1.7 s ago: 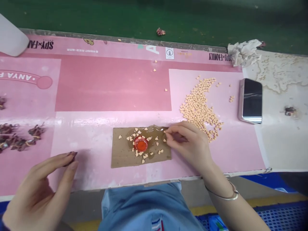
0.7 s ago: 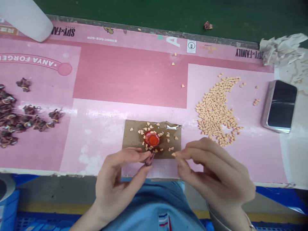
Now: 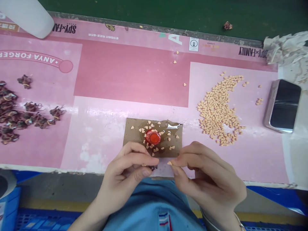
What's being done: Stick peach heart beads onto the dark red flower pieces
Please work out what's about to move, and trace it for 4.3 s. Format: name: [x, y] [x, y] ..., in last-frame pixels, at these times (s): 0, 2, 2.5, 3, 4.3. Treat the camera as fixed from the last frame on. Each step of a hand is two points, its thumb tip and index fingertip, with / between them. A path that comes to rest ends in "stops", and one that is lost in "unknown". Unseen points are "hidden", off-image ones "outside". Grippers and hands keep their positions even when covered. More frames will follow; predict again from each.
dark red flower piece: [152, 167] outside stops
right hand: [172, 157]/[171, 168] [234, 147]/[231, 146] [231, 145]/[225, 145] [221, 159]/[218, 160] [190, 158]/[184, 161]

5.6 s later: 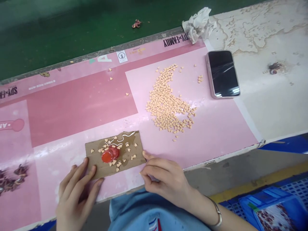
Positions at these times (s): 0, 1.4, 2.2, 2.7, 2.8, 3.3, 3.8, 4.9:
brown cardboard with red glue cap: [115, 155] [116, 160] [114, 163] [104, 167] [95, 169] [69, 169] [88, 160] [87, 137]
left hand: [97, 176]/[95, 164] [96, 181]/[99, 177] [98, 184]/[97, 182] [89, 185]/[82, 180] [76, 187]/[72, 185] [42, 196]/[31, 212] [58, 186]/[46, 199] [60, 154]/[61, 152]
right hand: [147, 168]/[142, 178] [149, 170]/[144, 179] [147, 179]/[142, 191] [139, 183]/[134, 195] [130, 184]/[125, 197] [155, 152]/[151, 156] [177, 143]/[181, 142] [201, 131]/[197, 129]

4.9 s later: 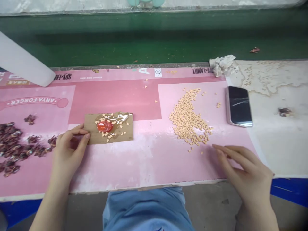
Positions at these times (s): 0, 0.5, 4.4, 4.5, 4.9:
crumpled white tissue: [223, 65] [221, 57] [154, 139] [155, 156] [154, 163]
right hand: [217, 147]/[213, 145] [221, 47]/[218, 52] [168, 147]/[152, 144] [169, 153]/[152, 151] [169, 156]/[153, 155]

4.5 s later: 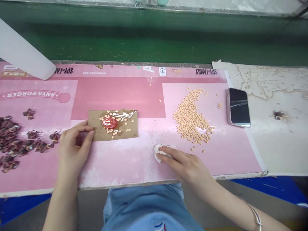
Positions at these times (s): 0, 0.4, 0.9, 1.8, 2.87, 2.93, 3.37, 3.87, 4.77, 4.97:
brown cardboard with red glue cap: [113, 124] [111, 125] [113, 124] [117, 123] [123, 124] [123, 124] [123, 124] [123, 124] [125, 123] [125, 124]
crumpled white tissue: [159, 152] [158, 159] [223, 71] [221, 78] stops
right hand: [174, 149]/[157, 148] [174, 153]/[158, 151] [222, 63]/[220, 65] [144, 123]/[141, 126] [203, 145]/[196, 141] [207, 152]/[199, 148] [196, 148]/[193, 149] [188, 147]/[186, 149] [182, 159]/[177, 156] [182, 159]/[178, 157]

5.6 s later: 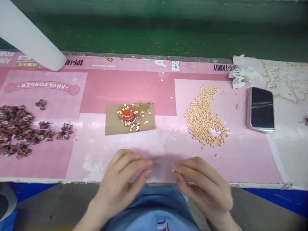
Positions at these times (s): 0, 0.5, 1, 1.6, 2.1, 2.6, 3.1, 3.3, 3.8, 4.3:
dark red flower piece: [66, 130] [66, 130] [66, 130] [66, 130] [67, 131] [73, 140] [110, 173] [129, 169] [140, 170] [142, 179]
peach heart bead: [173, 170] [149, 170] [141, 156] [130, 114] [130, 114] [128, 117] [138, 164] [136, 179] [158, 166] [153, 177]
left hand: [141, 164]/[148, 165] [141, 166]/[147, 176] [121, 159]/[128, 163] [80, 141]/[76, 127] [75, 136]/[75, 130] [70, 141]/[68, 135] [120, 157]/[125, 159] [134, 155]/[135, 157] [144, 174]/[147, 165] [141, 170]/[145, 168]
right hand: [180, 166]/[173, 171] [154, 169]/[148, 170] [146, 150]/[143, 156] [134, 112]/[133, 119] [134, 112]/[132, 120] [133, 117]/[129, 126] [141, 160]/[134, 170] [138, 173]/[135, 182] [156, 166]/[153, 173] [154, 171]/[152, 178]

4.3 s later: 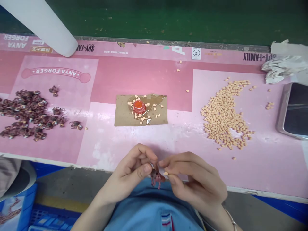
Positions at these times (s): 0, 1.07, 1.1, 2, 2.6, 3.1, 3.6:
brown cardboard with red glue cap: [141, 110] [141, 110] [141, 110] [141, 110] [140, 112] [136, 117] [121, 125]
crumpled white tissue: [282, 69] [282, 69] [282, 69] [282, 69] [282, 69] [282, 69] [292, 47]
dark red flower piece: [156, 176] [160, 178] [161, 179] [165, 144] [220, 24] [257, 16] [257, 16]
peach heart bead: [166, 173] [164, 177] [164, 177] [167, 147] hidden hidden hidden
left hand: [152, 165]/[157, 163] [159, 165]/[140, 165] [159, 166]/[140, 165] [149, 150]/[144, 158] [122, 127]/[118, 114] [114, 121]/[110, 124] [94, 129]/[91, 131]
right hand: [166, 168]/[164, 175] [170, 168]/[164, 177] [170, 168]/[165, 178] [163, 154]/[157, 151] [209, 26]/[203, 39] [246, 76]/[239, 82] outside/[300, 31]

